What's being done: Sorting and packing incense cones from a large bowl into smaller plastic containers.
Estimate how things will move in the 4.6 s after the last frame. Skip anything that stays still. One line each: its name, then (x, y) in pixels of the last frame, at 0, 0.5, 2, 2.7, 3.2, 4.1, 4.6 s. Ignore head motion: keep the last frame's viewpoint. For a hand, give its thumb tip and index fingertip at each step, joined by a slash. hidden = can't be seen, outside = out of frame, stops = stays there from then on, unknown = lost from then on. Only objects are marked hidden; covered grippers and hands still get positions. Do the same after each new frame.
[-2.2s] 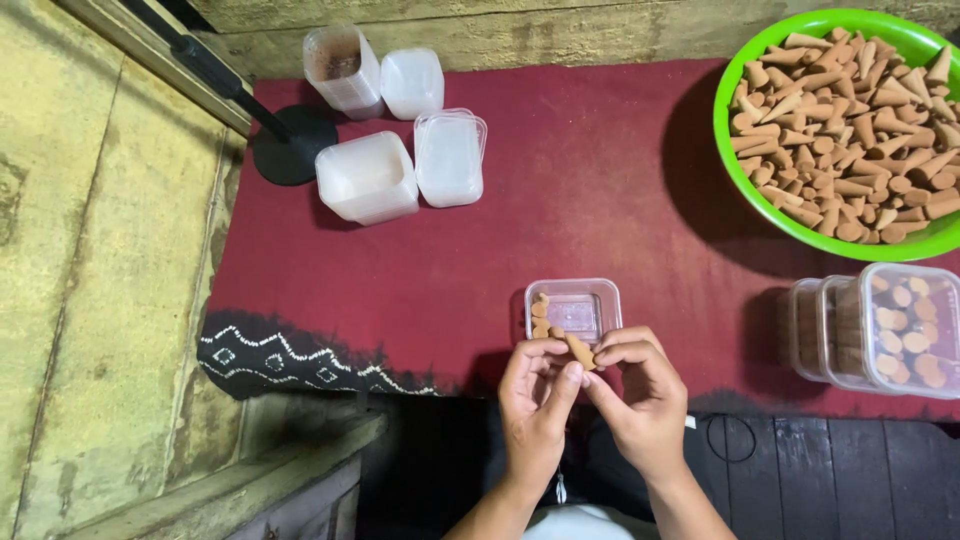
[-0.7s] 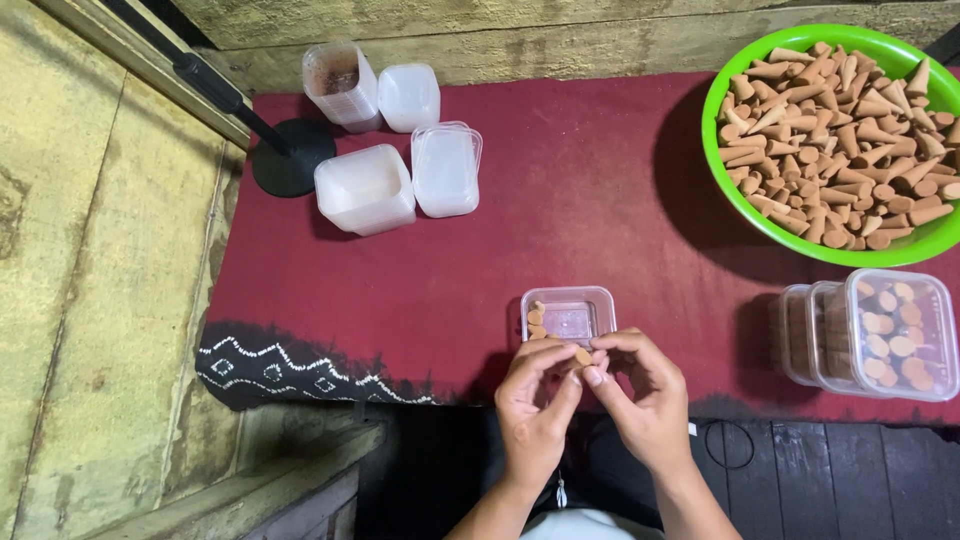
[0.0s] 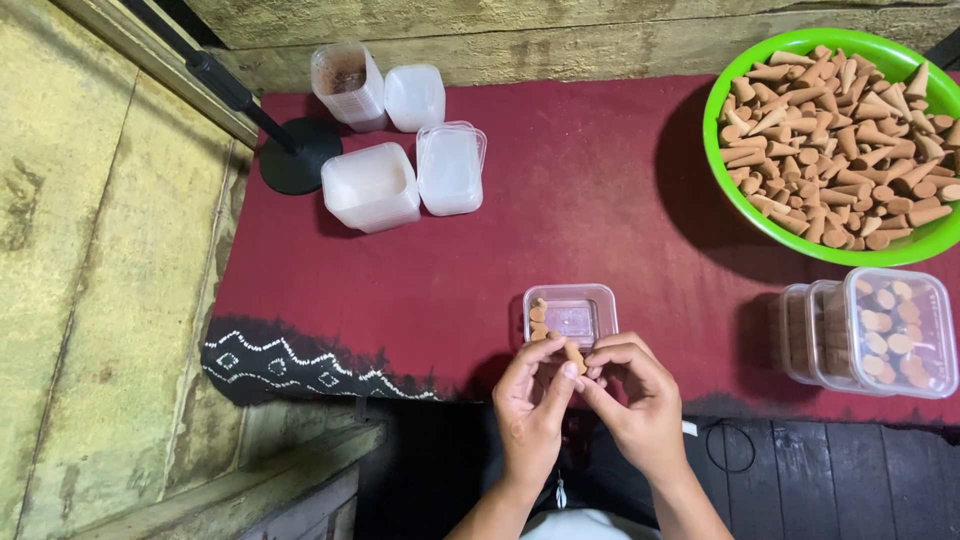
brown incense cone: (574, 355) (592, 365) (589, 368) (582, 358) (583, 362) (597, 333) hidden
left hand: (573, 366)/(567, 343) (590, 373)/(577, 348) (589, 380)/(582, 366) (576, 372)/(572, 359) (577, 372)/(575, 362) (511, 344)/(520, 332) (526, 337)/(518, 320)
right hand: (575, 379)/(586, 369) (601, 371)/(601, 359) (601, 373)/(608, 361) (588, 378)/(596, 364) (591, 372)/(588, 353) (605, 341)/(603, 328) (590, 348)/(584, 344)

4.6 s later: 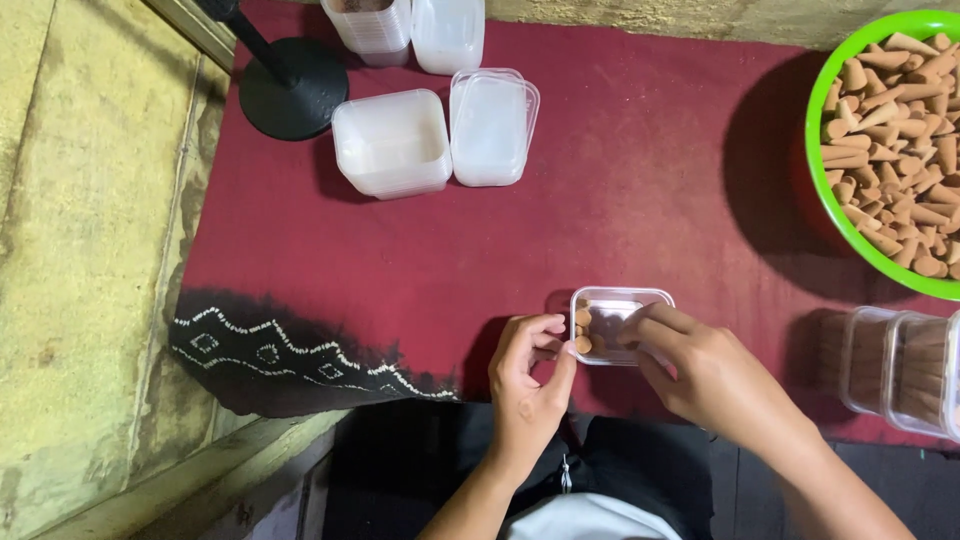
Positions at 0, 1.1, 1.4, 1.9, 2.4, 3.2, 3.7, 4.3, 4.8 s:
right hand: (637, 357)/(632, 353) (614, 354)/(603, 336) (616, 353)/(605, 339) (618, 349)/(615, 344) (622, 346)/(615, 343) (616, 349)/(606, 338) (618, 346)/(608, 339) (627, 343)/(622, 342) (644, 316)/(642, 312)

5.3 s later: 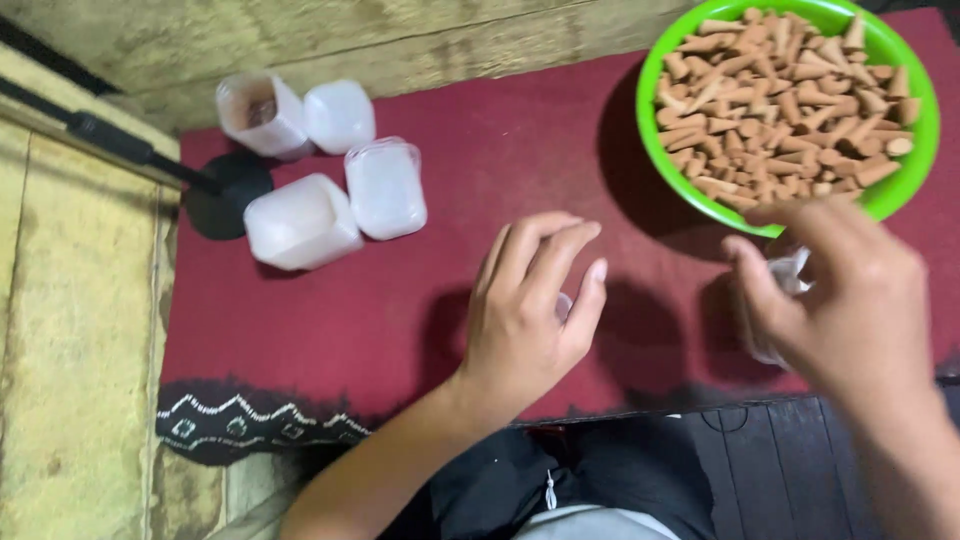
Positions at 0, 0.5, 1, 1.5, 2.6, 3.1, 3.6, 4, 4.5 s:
brown incense cone: hidden hidden hidden hidden hidden (676, 284) (544, 365) (522, 305) (502, 260)
left hand: (594, 263)/(595, 230) (698, 125)/(714, 99) (692, 124)/(692, 119) (683, 129)/(678, 124) (661, 133)/(659, 131) (594, 296)/(597, 271) (535, 383)/(533, 353) (515, 324)/(504, 290) (492, 274)/(483, 253)
right hand: (734, 248)/(754, 225) (819, 138)/(815, 130) (722, 138)/(724, 125) (707, 136)/(712, 126) (766, 97)/(777, 90) (690, 299)/(695, 284) (563, 370)/(563, 355) (548, 305)/(549, 296) (523, 262)/(528, 259)

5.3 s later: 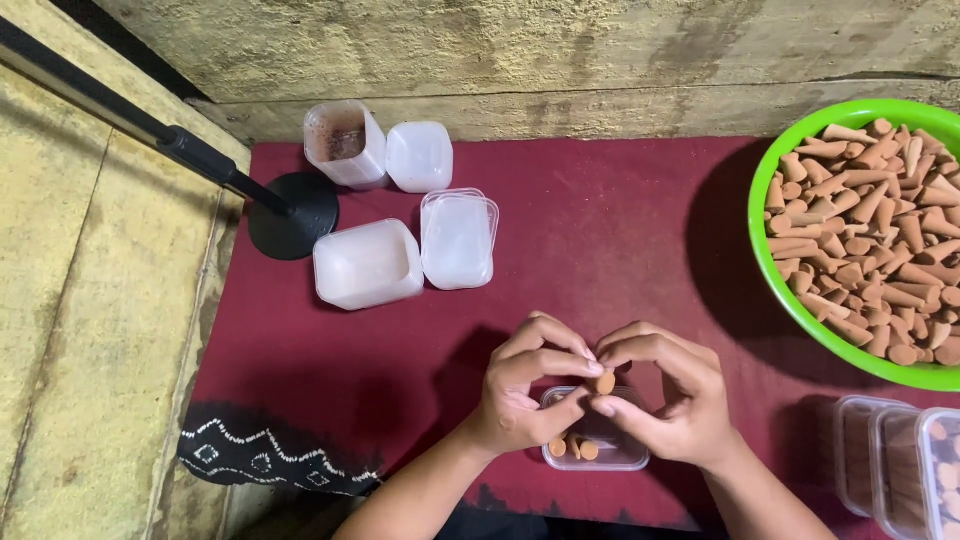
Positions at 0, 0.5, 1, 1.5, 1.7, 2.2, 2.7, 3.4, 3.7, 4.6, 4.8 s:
brown incense cone: (606, 382) (596, 364) (594, 368) (583, 354) (579, 357) (598, 371) (591, 367) stops
left hand: (598, 383)/(597, 369) (591, 378)/(581, 355) (588, 373)/(598, 360) (584, 368)/(572, 339) (586, 371)/(569, 344) (602, 382)/(604, 366) (585, 376)/(579, 354) (595, 372)/(589, 351) (603, 370)/(591, 348) (592, 370)/(583, 348) (590, 368)/(578, 349)
right hand: (592, 403)/(601, 367) (594, 375)/(598, 357) (597, 386)/(606, 360) (607, 365)/(609, 365) (600, 363)/(606, 366) (597, 383)/(608, 363) (598, 378)/(602, 365) (604, 379)/(611, 356) (609, 366)/(615, 364) (608, 373)/(610, 357) (598, 371)/(602, 356)

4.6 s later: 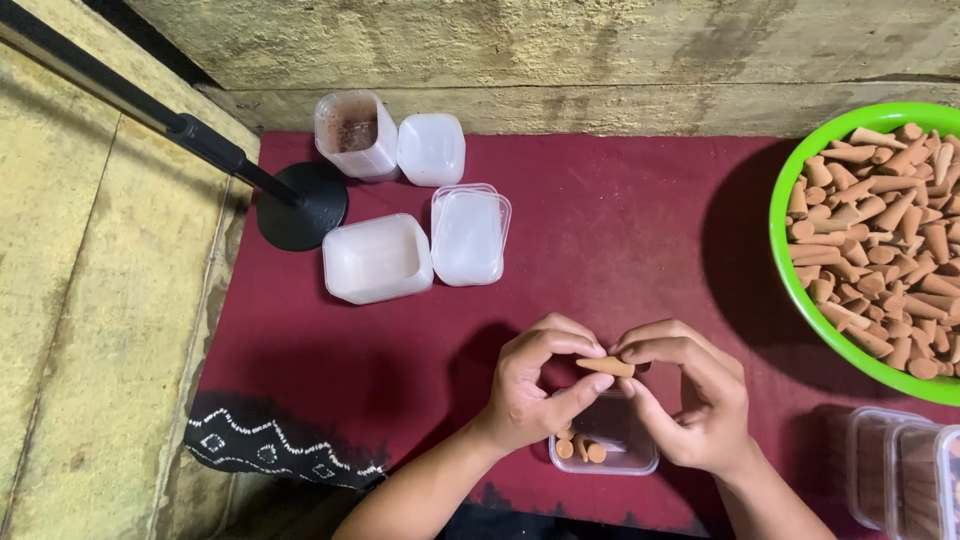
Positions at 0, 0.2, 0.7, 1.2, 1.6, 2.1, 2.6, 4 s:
brown incense cone: (607, 366) (607, 365) (614, 367) (620, 348) (638, 411) (638, 486) (637, 503) hidden
left hand: (607, 374)/(598, 352) (606, 373)/(594, 353) (604, 377)/(608, 358) (605, 363)/(603, 339) (619, 431)/(612, 410) (619, 526)/(610, 505) (624, 534)/(614, 515) (526, 441)/(536, 432)
right hand: (624, 378)/(626, 362) (614, 376)/(618, 360) (605, 376)/(617, 354) (615, 357)/(623, 337) (656, 409)/(653, 390) (662, 474)/(661, 451) (653, 496)/(655, 477) (610, 456)/(608, 437)

